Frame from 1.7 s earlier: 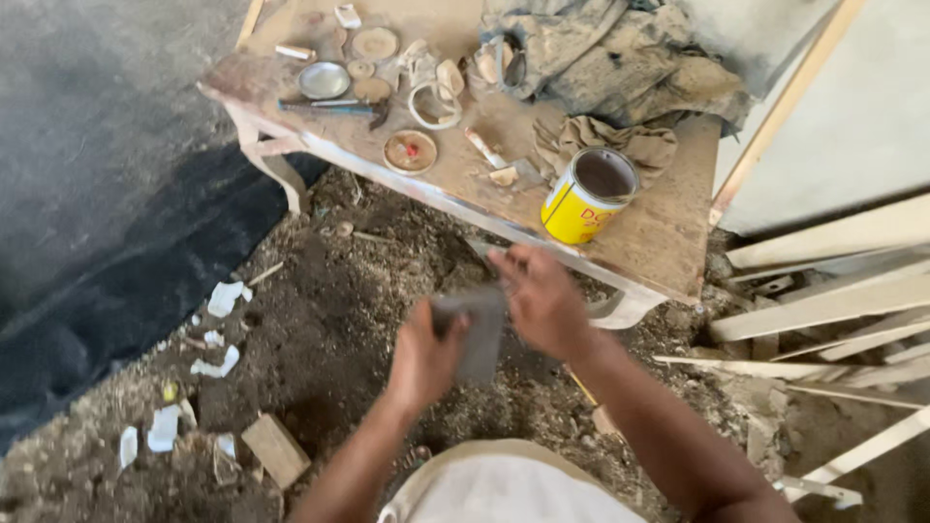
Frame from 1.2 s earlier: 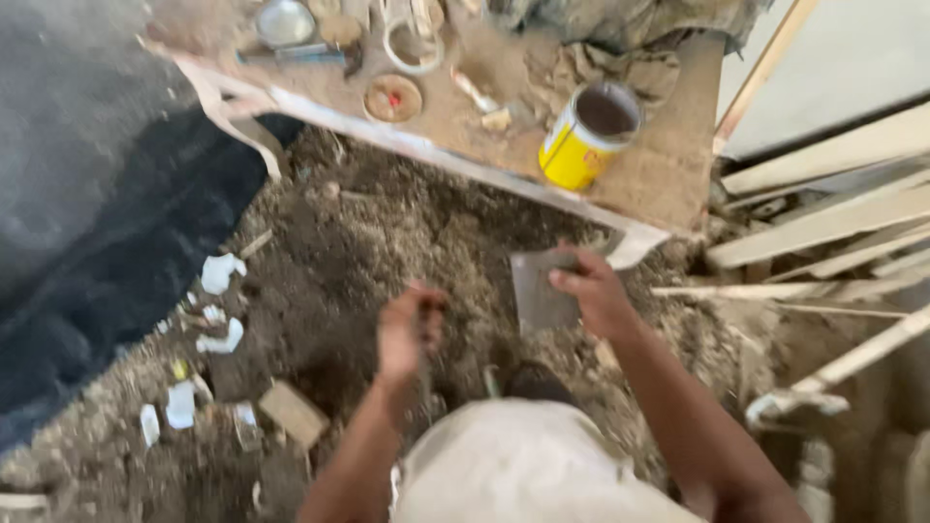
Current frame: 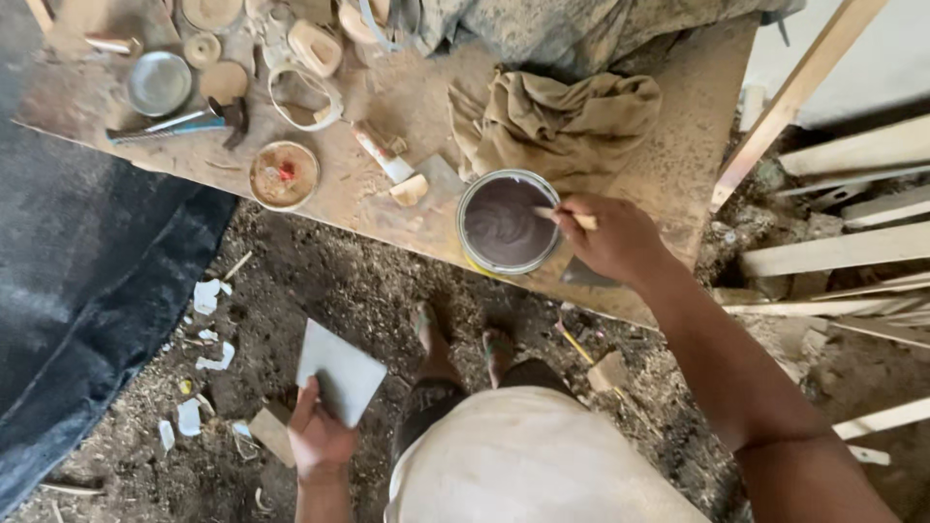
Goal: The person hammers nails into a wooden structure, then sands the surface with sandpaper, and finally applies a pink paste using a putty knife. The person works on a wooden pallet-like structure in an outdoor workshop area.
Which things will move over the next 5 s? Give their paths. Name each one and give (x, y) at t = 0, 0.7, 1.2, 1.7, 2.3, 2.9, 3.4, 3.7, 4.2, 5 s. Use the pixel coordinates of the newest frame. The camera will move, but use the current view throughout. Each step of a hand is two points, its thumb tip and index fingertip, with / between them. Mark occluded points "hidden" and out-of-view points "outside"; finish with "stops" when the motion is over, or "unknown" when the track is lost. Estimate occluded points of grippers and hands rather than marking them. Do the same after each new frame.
large square metal mixing plate: (340, 372) (417, 285) (505, 234) (505, 243) (502, 241) (467, 253) (427, 274) (437, 266) (499, 236) (513, 241)
small metal putty scraper: (586, 270) (633, 286) (701, 331) (712, 318) (728, 299) (703, 284) (590, 272) (642, 281) (718, 312) (707, 316)
wooden stirring stick: (568, 218) (587, 225) (644, 233) (631, 263) (654, 225) (637, 203) (557, 219) (588, 213) (655, 215) (643, 240)
left hand: (308, 382)/(318, 365) (412, 315)/(406, 281) (474, 224)/(489, 209) (470, 231)/(492, 227) (464, 223)/(493, 219) (429, 254)/(441, 238) (394, 275)/(410, 262) (402, 267)/(421, 255) (461, 230)/(479, 223) (473, 231)/(502, 222)
right hand: (562, 219)/(567, 217) (643, 224)/(623, 226) (720, 243)/(696, 238) (676, 300)/(667, 280) (749, 245)/(728, 218) (717, 196)/(692, 192) (571, 209)/(561, 213) (647, 203)/(629, 205) (748, 210)/(714, 202) (707, 273)/(695, 250)

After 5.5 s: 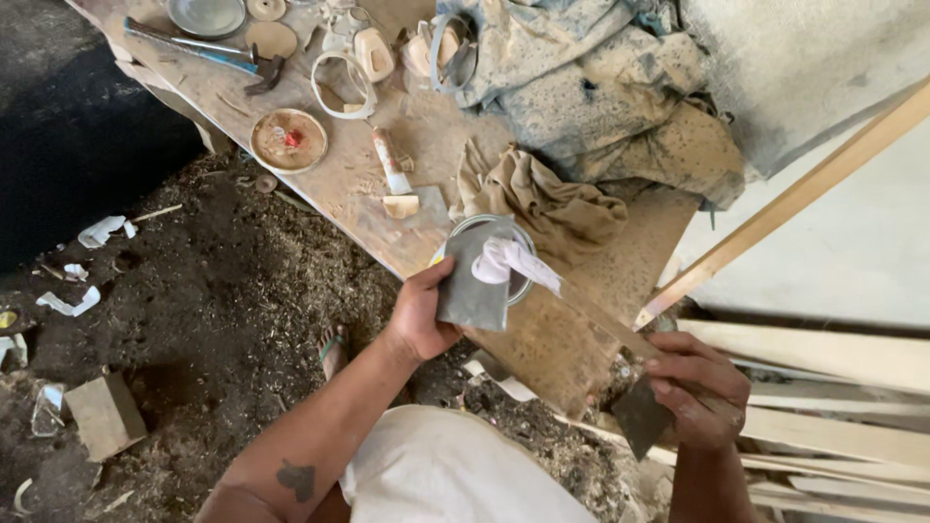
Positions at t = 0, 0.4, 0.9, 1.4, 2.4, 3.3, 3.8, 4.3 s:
large square metal mixing plate: (475, 278) (472, 284) (314, 265) (151, 245) (69, 256) (111, 196) (7, 124) outside
small metal putty scraper: (642, 414) (654, 406) (548, 384) (408, 377) (321, 180) (224, 137) (10, 102) outside
wooden stirring stick: (610, 327) (629, 302) (517, 281) stops
left hand: (449, 257)/(477, 258) (437, 258)/(465, 260) (276, 255)/(305, 247) (103, 241)/(135, 232) (18, 263)/(48, 250) (90, 229)/(89, 203) (16, 160)/outside outside
right hand: (661, 380)/(656, 357) (700, 334)/(678, 310) (559, 323)/(561, 339) (418, 354)/(419, 343) (316, 173)/(325, 175) (218, 128)/(223, 120) (45, 124)/(4, 93) (6, 128)/outside

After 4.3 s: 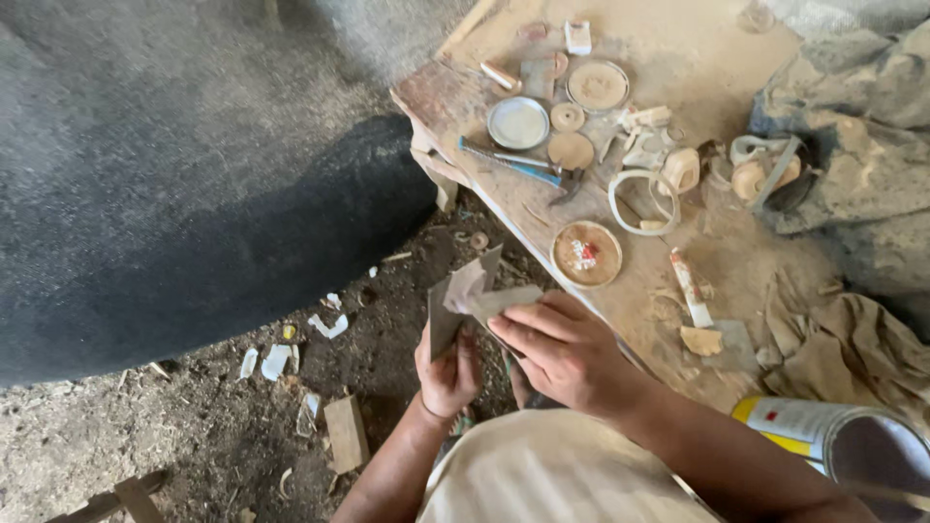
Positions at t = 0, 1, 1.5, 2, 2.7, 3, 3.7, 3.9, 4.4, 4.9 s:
large square metal mixing plate: (461, 298) (445, 305) (429, 316) (412, 338) (382, 403) (372, 495) outside outside outside outside
small metal putty scraper: (506, 305) (476, 315) (463, 313) (450, 330) (415, 399) (407, 471) outside outside outside outside
left hand: (462, 325)/(462, 297) (449, 331)/(448, 301) (436, 344)/(433, 316) (420, 366)/(419, 348) (393, 437)/(384, 414) outside/(378, 506) outside outside outside outside
right hand: (519, 325)/(504, 302) (497, 335)/(476, 318) (484, 343)/(464, 333) (460, 370)/(446, 364) (440, 435)/(413, 430) (429, 501)/(416, 517) outside outside outside outside

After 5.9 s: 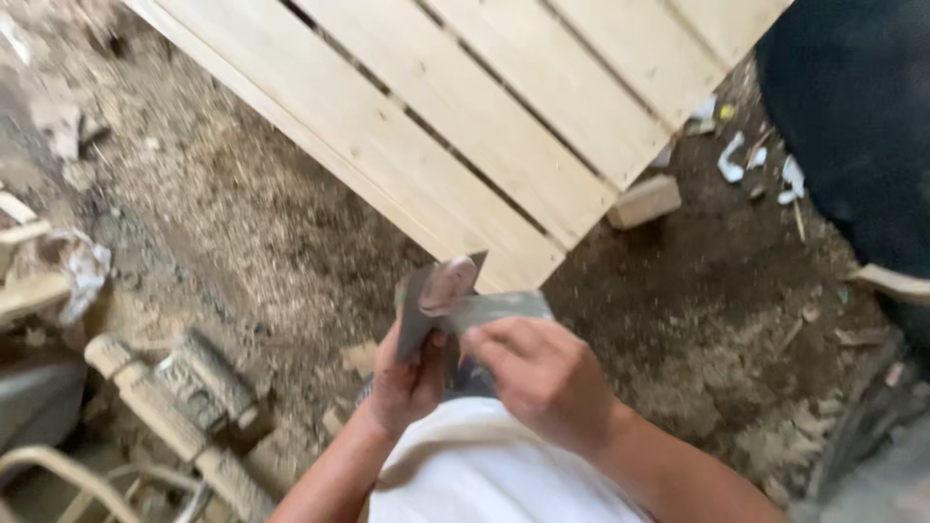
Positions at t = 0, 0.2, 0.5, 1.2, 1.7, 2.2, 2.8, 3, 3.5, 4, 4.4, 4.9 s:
large square metal mixing plate: (436, 301) (439, 303) (433, 301) (410, 290) (534, 342) (508, 258) (462, 235) (435, 273) (419, 292) (414, 292) (397, 300) (387, 308)
small metal putty scraper: (501, 311) (488, 334) (483, 359) (491, 373) (604, 315) (627, 390) (568, 289) (566, 254) (548, 269) (546, 272) (556, 271) (562, 268)
left hand: (438, 338)/(444, 294) (430, 330)/(440, 297) (409, 349)/(434, 315) (336, 296)/(355, 269) (470, 281)/(505, 257) (469, 228)/(492, 199) (422, 224)/(442, 208) (398, 257)/(415, 238) (384, 280)/(399, 258) (381, 282)/(394, 262) (363, 291)/(376, 273) (351, 307)/(360, 284)
right hand: (499, 349)/(474, 329) (487, 363)/(471, 347) (483, 395)/(450, 376) (490, 396)/(481, 382) (627, 364)/(619, 224) (625, 399)/(626, 389) (579, 298)/(575, 286) (569, 261)/(566, 250) (565, 284)/(553, 271) (557, 283)/(542, 269) (566, 290)/(545, 287) (580, 282)/(550, 279)

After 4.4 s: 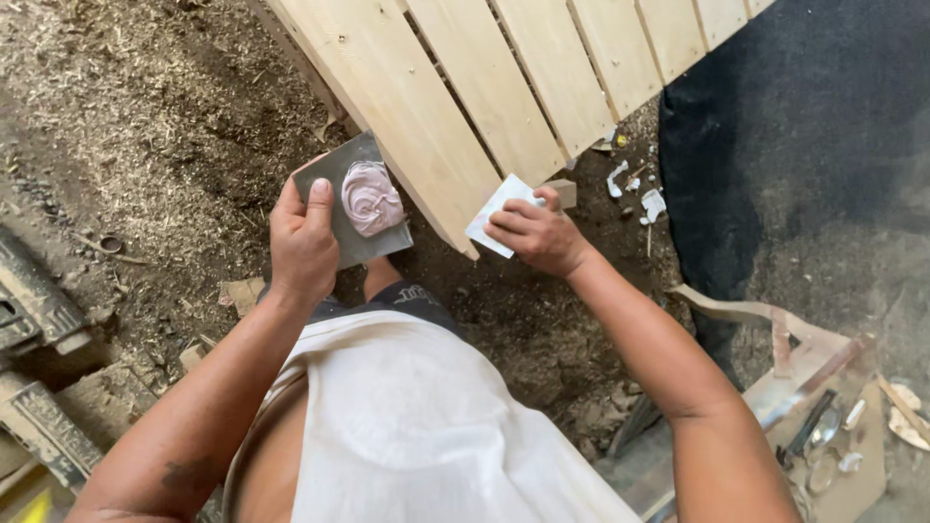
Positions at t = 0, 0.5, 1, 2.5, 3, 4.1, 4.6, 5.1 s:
large square metal mixing plate: (353, 200) (342, 205) (403, 190) (356, 140) (409, 208) (413, 222) (503, 117) (477, 106)
small metal putty scraper: (503, 215) (507, 214) (508, 222) (541, 166) (544, 171) (544, 174) (630, 188) (588, 184)
left hand: (319, 181)/(334, 166) (304, 193)/(316, 173) (366, 174)/(379, 154) (311, 129)/(322, 108) (369, 209)/(370, 181) (373, 225)/(372, 193) (464, 94)/(477, 70) (452, 76)/(468, 72)
right hand: (507, 235)/(490, 228) (518, 231)/(495, 221) (528, 232)/(514, 220) (542, 191)/(521, 173) (551, 195)/(529, 187) (549, 182)/(537, 168) (618, 210)/(613, 179) (593, 199)/(590, 175)

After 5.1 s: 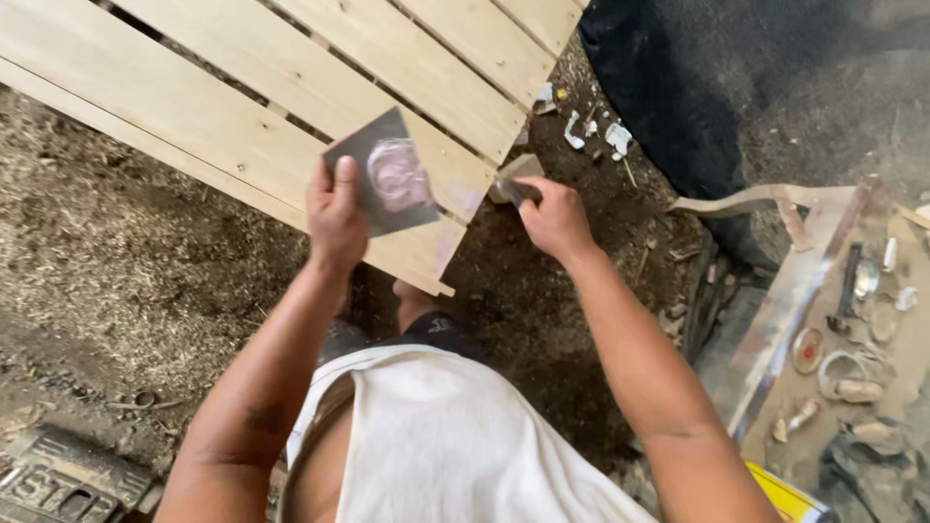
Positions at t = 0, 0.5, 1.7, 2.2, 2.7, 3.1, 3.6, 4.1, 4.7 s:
large square metal mixing plate: (381, 173) (351, 200) (363, 193) (433, 132) (407, 111) (346, 202) (353, 196) (412, 144) (478, 147)
small metal putty scraper: (514, 189) (479, 198) (501, 164) (528, 191) (537, 135) (500, 148) (495, 152) (485, 198) (567, 188)
left hand: (345, 161)/(360, 147) (317, 182)/(332, 167) (328, 180)/(343, 163) (394, 122)/(405, 101) (370, 105)/(380, 94) (316, 198)/(319, 180) (323, 190)/(331, 175) (375, 141)/(378, 120) (448, 123)/(460, 113)
right hand: (525, 200)/(513, 180) (490, 209)/(479, 187) (504, 174)/(494, 148) (537, 213)/(525, 188) (545, 148)/(532, 130) (509, 162)/(501, 136) (502, 158)/(491, 143) (507, 200)/(490, 187) (550, 188)/(555, 161)

